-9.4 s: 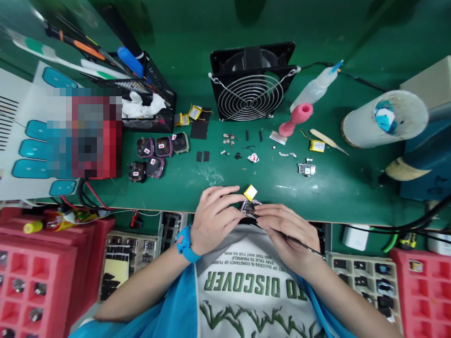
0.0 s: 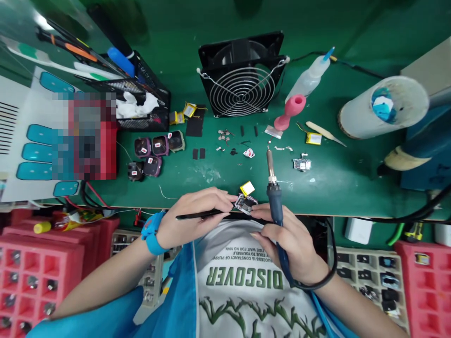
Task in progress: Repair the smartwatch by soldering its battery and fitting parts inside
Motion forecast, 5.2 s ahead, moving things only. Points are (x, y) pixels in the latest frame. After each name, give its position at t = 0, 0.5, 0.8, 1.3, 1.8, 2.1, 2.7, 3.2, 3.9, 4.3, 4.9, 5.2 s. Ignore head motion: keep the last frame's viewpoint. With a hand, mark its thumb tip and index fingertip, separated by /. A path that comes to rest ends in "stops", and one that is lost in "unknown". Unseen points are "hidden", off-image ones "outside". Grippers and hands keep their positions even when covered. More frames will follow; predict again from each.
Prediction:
black tweezers: (204, 214) (212, 212) (208, 211) (208, 208) (211, 210) (213, 216) (218, 209) (219, 210) (219, 210) (220, 210) stops
blue-handled soldering iron: (277, 214) (275, 213) (276, 214) (276, 213) (262, 216) (267, 216) (269, 214) (269, 214) (269, 214) (268, 212) (274, 216) (285, 217)
left hand: (226, 214)/(230, 217) (230, 212)/(237, 213) (229, 211)/(233, 213) (230, 211)/(234, 212) (233, 209)/(235, 212) (234, 210)/(237, 216) (236, 207)/(238, 211) (236, 207)/(238, 212) (237, 207)/(239, 212) (236, 207)/(238, 212) (236, 208)/(238, 215) (237, 209)/(241, 215)
right hand: (256, 232)/(261, 240) (255, 231)/(259, 238) (255, 231)/(259, 237) (255, 230)/(259, 237) (253, 231)/(249, 238) (255, 232)/(251, 239) (257, 229)/(253, 234) (258, 229)/(255, 233) (258, 229)/(254, 233) (259, 229)/(253, 234) (262, 236)/(256, 235) (269, 237)/(265, 237)

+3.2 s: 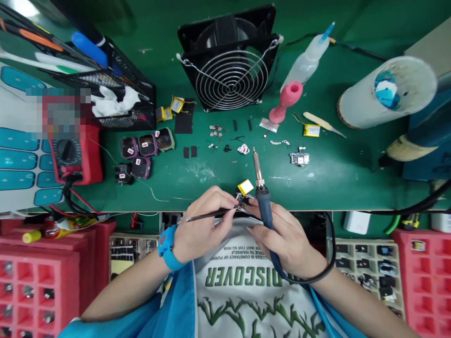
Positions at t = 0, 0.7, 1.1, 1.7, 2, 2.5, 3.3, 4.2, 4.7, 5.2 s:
blue-handled soldering iron: (266, 213) (266, 213) (266, 211) (272, 216) (283, 216) (276, 218) (320, 226) (318, 251) (319, 251) (343, 240)
right hand: (255, 229)/(252, 234) (256, 229)/(252, 234) (257, 229)/(251, 235) (260, 237)/(254, 237) (267, 238)/(263, 238) (261, 238)/(257, 240) (321, 266)/(301, 212) (289, 239)/(284, 238) (287, 235)/(282, 237) unknown

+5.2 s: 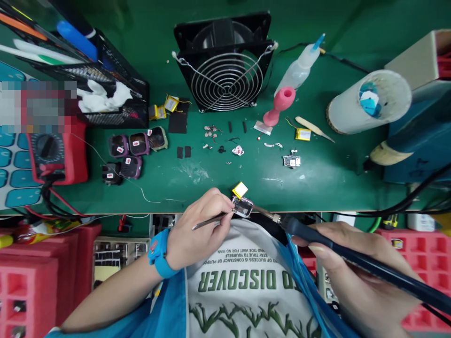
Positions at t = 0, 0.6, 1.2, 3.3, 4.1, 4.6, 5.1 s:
black tweezers: (212, 220) (203, 221) (252, 210) (280, 181) stops
blue-handled soldering iron: (333, 240) (361, 226) (365, 190) (308, 239) (305, 239) (313, 214) (320, 193)
thin solder wire: (144, 197) (144, 197) (144, 197) (154, 166) (153, 168) (154, 171) (112, 171)
left hand: (227, 210)/(230, 218) (222, 208)/(228, 213) (224, 208)/(231, 205) (220, 204)/(223, 211) (221, 203)/(224, 210) (222, 202)/(224, 208) (155, 180)/(150, 167)

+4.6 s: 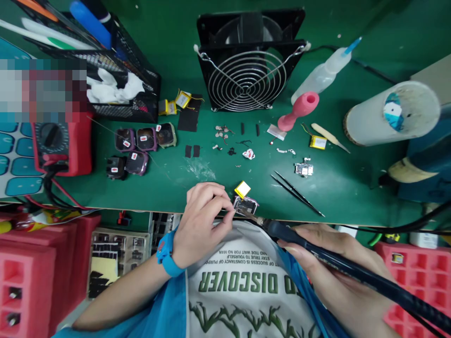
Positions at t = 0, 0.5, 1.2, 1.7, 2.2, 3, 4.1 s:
black tweezers: (298, 193) (298, 193) (254, 246) (209, 209) (224, 213) (228, 216) (228, 214)
blue-handled soldering iron: (327, 228) (335, 206) (273, 231) (284, 224) (275, 222) (275, 222) (344, 263)
thin solder wire: (161, 169) (117, 167) (123, 182) stops
left hand: (229, 207)/(231, 213) (162, 179)/(158, 166) (240, 234)/(237, 240) (227, 212)/(229, 212) (231, 212)/(237, 213) stops

